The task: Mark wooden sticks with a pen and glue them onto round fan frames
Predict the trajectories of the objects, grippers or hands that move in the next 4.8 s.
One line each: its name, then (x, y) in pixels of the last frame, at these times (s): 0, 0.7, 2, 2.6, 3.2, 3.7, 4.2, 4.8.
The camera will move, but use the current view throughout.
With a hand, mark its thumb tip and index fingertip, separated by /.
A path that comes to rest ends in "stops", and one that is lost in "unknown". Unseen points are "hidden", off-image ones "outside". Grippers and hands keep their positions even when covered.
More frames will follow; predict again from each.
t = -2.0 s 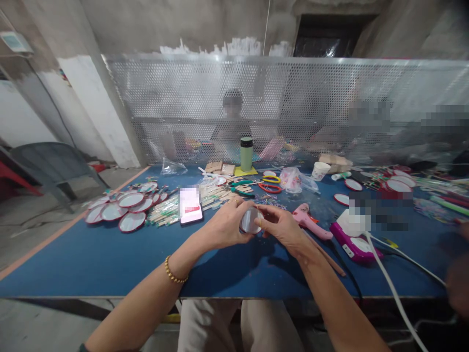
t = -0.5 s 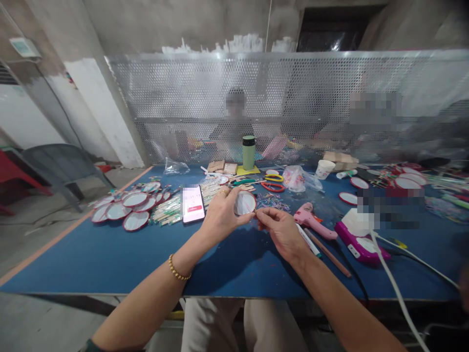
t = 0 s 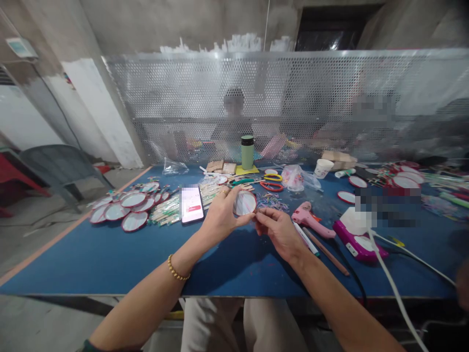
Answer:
red-rimmed round fan frame: (245, 203) (244, 204) (254, 213) (243, 214) (240, 212) stops
left hand: (251, 212)/(244, 190) (248, 213)/(242, 191) (245, 210)/(239, 221) (230, 212)/(231, 221) (229, 207)/(228, 213) (215, 182)/(217, 187) (231, 195)/(234, 198) (238, 192)/(238, 195)
right hand: (253, 213)/(252, 218) (251, 212)/(253, 217) (260, 206)/(259, 217) (261, 206)/(260, 211) (269, 213)/(263, 215) (274, 251)/(270, 258) (276, 254)/(271, 262) (278, 253)/(273, 264)

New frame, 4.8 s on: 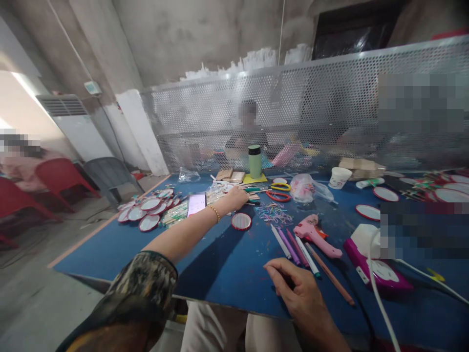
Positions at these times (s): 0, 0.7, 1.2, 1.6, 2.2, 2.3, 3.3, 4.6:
flat wooden stick: hidden (260, 211) (255, 225) (253, 225) (255, 228) (259, 233) (259, 234) (267, 242)
pale lavender-white pen: (281, 242) (281, 242) (281, 242) (274, 236) (272, 231) (270, 232) (280, 232) (259, 244)
light purple pen: (289, 245) (289, 245) (289, 245) (289, 245) (289, 245) (289, 245) (289, 245) (300, 256)
left hand: (243, 200)/(243, 203) (257, 220)/(262, 217) (261, 225)/(259, 222) (257, 225)/(255, 222) (262, 228)/(259, 226) (267, 231)/(262, 230) (268, 235)/(263, 232) (279, 243)/(275, 245)
right hand: (268, 266)/(265, 277) (267, 267)/(264, 273) (302, 241)/(302, 245) (282, 234)/(284, 236) (276, 233)/(278, 235) (275, 231)/(278, 220) (291, 230)/(284, 230) (305, 255)/(295, 251)

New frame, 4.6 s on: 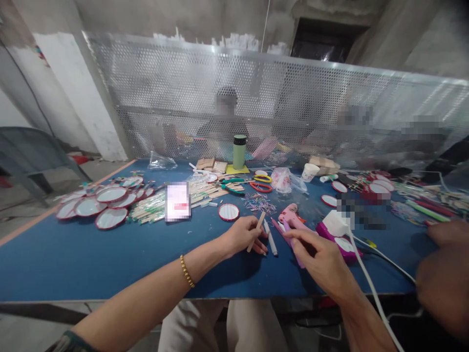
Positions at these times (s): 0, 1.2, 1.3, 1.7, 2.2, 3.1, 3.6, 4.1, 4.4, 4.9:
light purple pen: (290, 242) (289, 220) (288, 223) (291, 226) stops
left hand: (268, 231)/(264, 234) (269, 221)/(261, 225) stops
right hand: (295, 239)/(284, 237) (271, 205)/(267, 207) (267, 209)/(266, 211) (271, 210)/(269, 220) stops

